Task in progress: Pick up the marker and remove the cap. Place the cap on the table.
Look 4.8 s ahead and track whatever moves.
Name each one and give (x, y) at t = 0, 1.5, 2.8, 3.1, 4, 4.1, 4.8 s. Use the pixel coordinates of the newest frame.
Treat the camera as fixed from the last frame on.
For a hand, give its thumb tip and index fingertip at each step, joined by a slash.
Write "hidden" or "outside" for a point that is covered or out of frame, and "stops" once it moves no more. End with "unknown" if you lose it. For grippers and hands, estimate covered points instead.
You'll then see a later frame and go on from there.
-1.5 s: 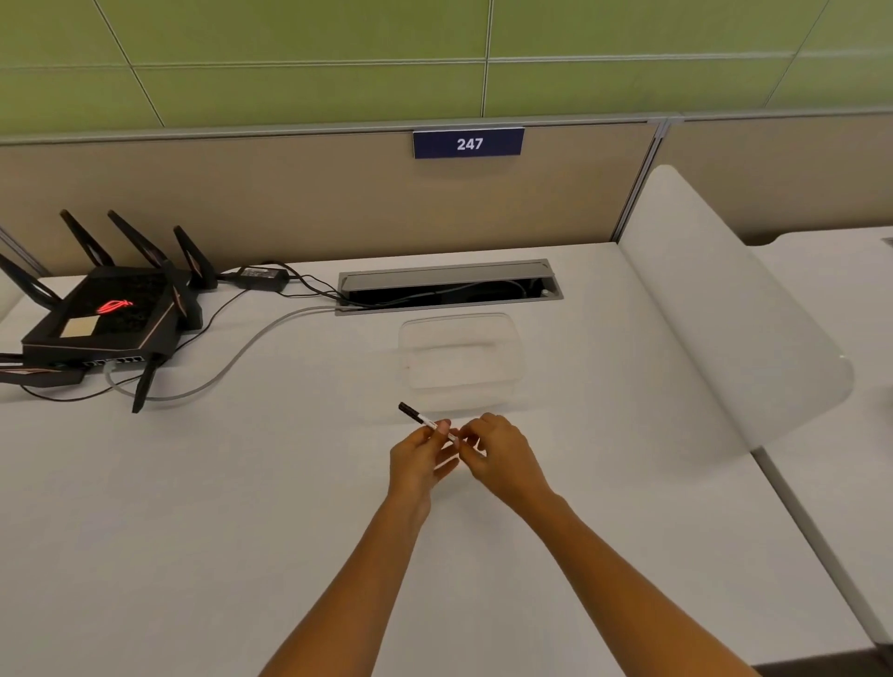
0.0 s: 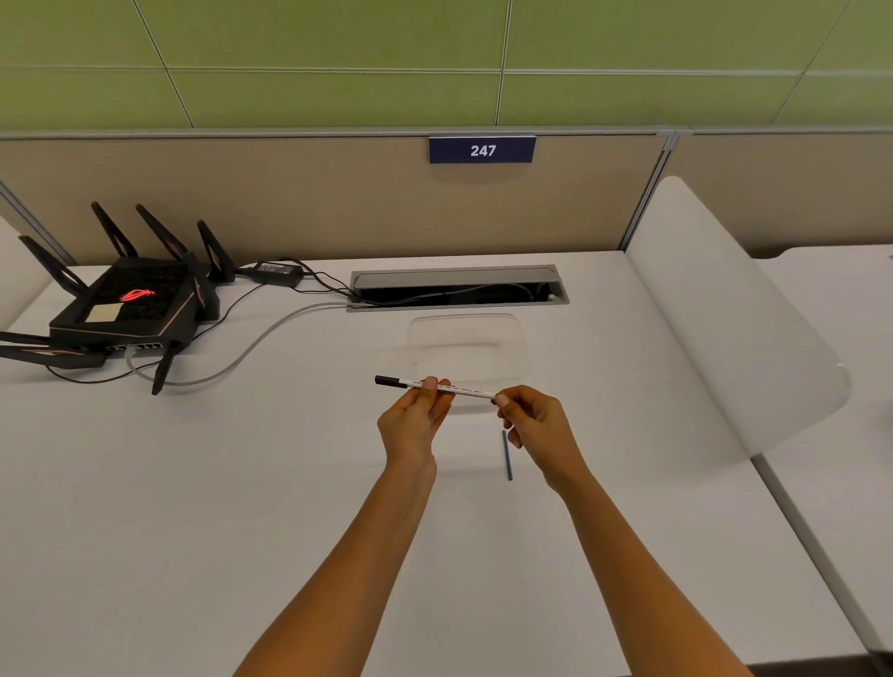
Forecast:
white marker with black end: (435, 388) (432, 387) (357, 374) (389, 400) (406, 412) (410, 413) (439, 432)
black marker cap: (498, 401) (500, 398) (572, 396) (561, 436) (563, 450) stops
left hand: (434, 383)/(439, 384) (431, 381)/(438, 380) (359, 372)/(365, 373) (387, 395)/(394, 394) (407, 408)/(412, 408) (411, 408)/(415, 408) (442, 432)/(441, 420)
right hand: (501, 398)/(492, 405) (501, 389)/(491, 405) (582, 405)/(578, 405) (570, 448)/(566, 442) (572, 462)/(571, 453) (570, 454)/(572, 447) (441, 443)/(440, 443)

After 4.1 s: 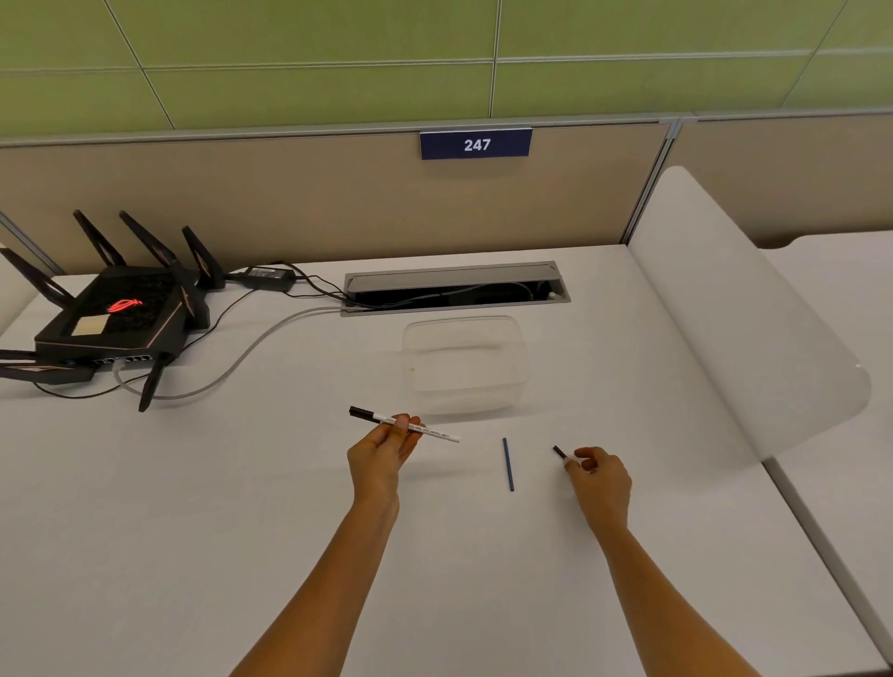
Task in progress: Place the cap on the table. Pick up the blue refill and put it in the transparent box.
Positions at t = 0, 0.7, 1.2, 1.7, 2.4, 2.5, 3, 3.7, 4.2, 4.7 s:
white marker with black end: (405, 426) (436, 444) (453, 449) (456, 426) (452, 395) (447, 407) (408, 453) (380, 456) (378, 450) (386, 441)
blue refill: hidden hidden hidden (438, 468) (427, 458) (427, 458) (427, 458) (427, 458) (433, 458) (425, 377)
left hand: (406, 421)/(411, 420) (439, 445)/(437, 431) (431, 504)/(394, 473) (430, 513)/(395, 478) (426, 508)/(395, 483) (423, 504)/(397, 484) (409, 453)/(410, 452) (379, 449)/(379, 448) (377, 444)/(377, 444) (381, 435)/(382, 438)
right hand: (573, 463)/(576, 455) (438, 455)/(437, 455) (448, 461)/(451, 459) (442, 448)/(445, 445) (441, 428)/(448, 430) (440, 441)/(448, 445) (423, 486)/(434, 482) (439, 453)/(454, 459) (443, 463)/(451, 458) (432, 375)/(438, 382)

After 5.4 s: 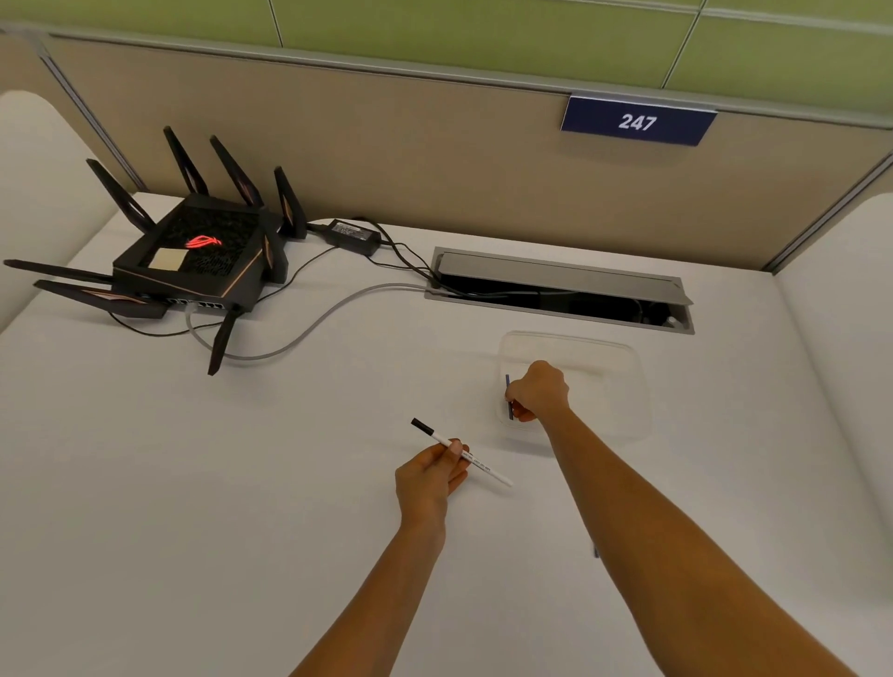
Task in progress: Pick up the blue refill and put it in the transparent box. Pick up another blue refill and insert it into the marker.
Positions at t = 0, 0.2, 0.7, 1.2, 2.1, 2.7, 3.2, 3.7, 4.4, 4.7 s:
white marker with black end: (462, 452) (464, 452) (464, 450) (477, 460) (495, 484) (502, 470) (500, 473) (497, 475) (511, 479) (510, 477)
blue refill: (596, 544) (596, 544) (596, 544) (596, 544) (605, 532) (611, 534) (607, 537) (609, 532) hidden hidden
left hand: (458, 447)/(458, 445) (460, 446)/(460, 444) (460, 445)/(462, 444) (475, 454)/(478, 454) (492, 481)/(493, 480) (498, 466)/(502, 468) (497, 469)/(500, 471) (492, 471)/(497, 472) (504, 478)/(509, 483) (506, 474)/(510, 481)
right hand: (513, 394)/(521, 397) (512, 394)/(522, 395) (518, 374)/(527, 384) (609, 433)/(615, 444) (595, 534)/(602, 537) (596, 527)/(595, 524) (594, 531)/(590, 525) (601, 519)/(591, 511) (614, 479)/(608, 475) (674, 535)/(671, 528)

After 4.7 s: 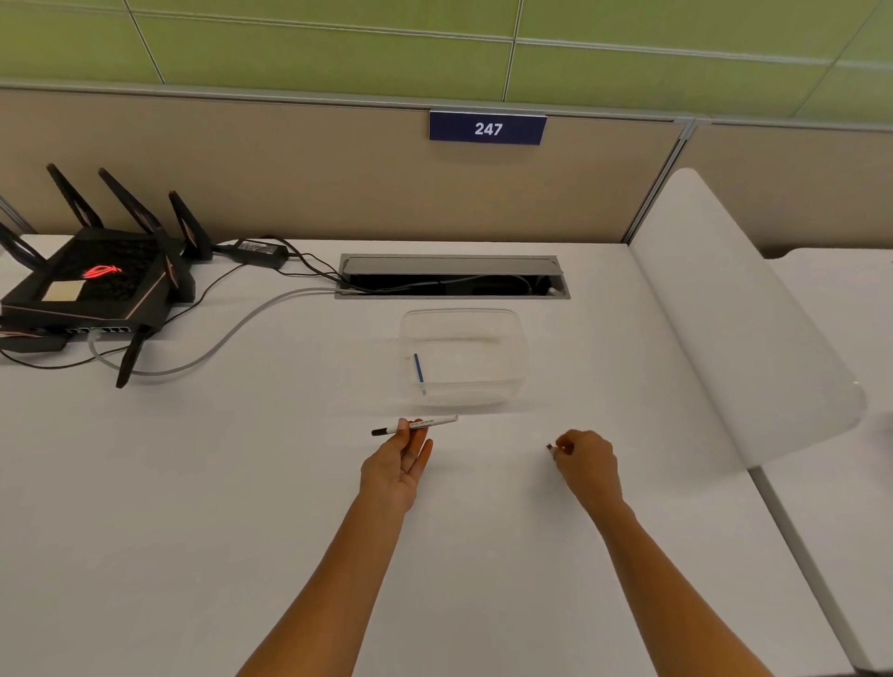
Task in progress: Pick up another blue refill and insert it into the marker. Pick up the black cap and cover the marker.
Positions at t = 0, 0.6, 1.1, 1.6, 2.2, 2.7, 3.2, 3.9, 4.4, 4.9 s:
black marker cap: (557, 454) (534, 440) (473, 417) (475, 418) (474, 420) (484, 415) stops
left hand: (410, 424)/(415, 429) (411, 422)/(417, 429) (407, 416)/(413, 421) (402, 414)/(408, 416) (396, 413)/(403, 415) (406, 411)/(413, 412) (411, 410)/(417, 410) stops
right hand: (560, 453)/(560, 449) (536, 445)/(534, 444) (477, 423)/(471, 414) (478, 425)/(471, 413) (476, 426)/(468, 418) (475, 423)/(476, 406) (480, 410)/(479, 411) (492, 410)/(482, 425) (489, 415)/(482, 421) (493, 407)/(482, 426)

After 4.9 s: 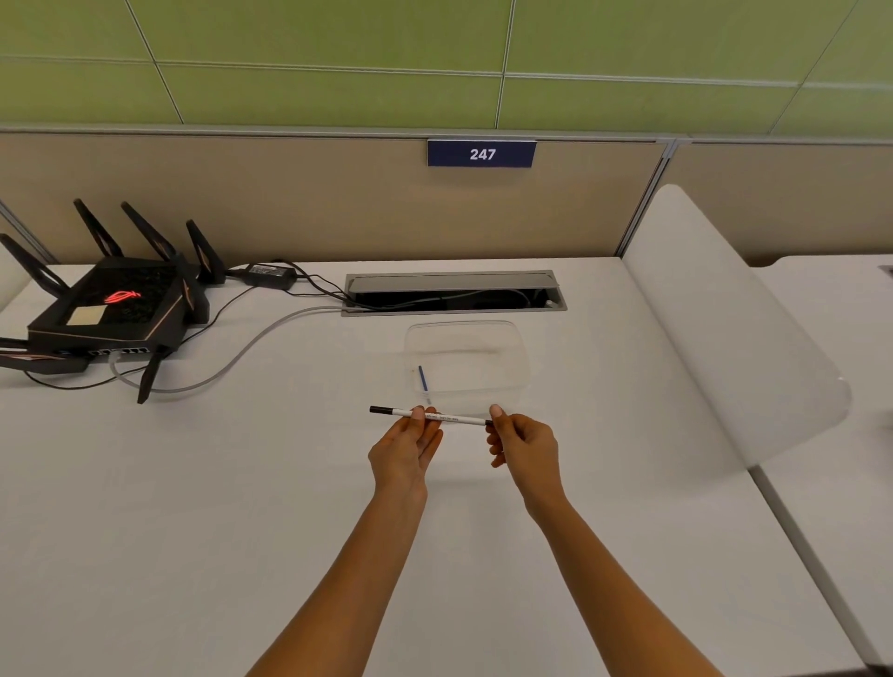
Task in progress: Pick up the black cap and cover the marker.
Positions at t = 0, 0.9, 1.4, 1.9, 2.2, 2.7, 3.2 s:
white marker with black end: (428, 416) (430, 417) (432, 413) (431, 408) (429, 408) (453, 432) (472, 452)
black marker cap: (493, 423) (494, 424) (499, 416) (490, 414) (489, 439) (487, 474) (485, 508)
left hand: (422, 413)/(426, 412) (424, 414)/(428, 412) (425, 410)/(431, 409) (424, 404)/(431, 404) (422, 402)/(429, 404) (461, 439)/(465, 441) (464, 455)/(457, 449)
right hand: (495, 409)/(485, 428) (497, 414)/(489, 427) (506, 419)/(500, 416) (499, 411)/(493, 408) (491, 425)/(487, 428) (474, 455)/(473, 455) (474, 465)/(476, 472)

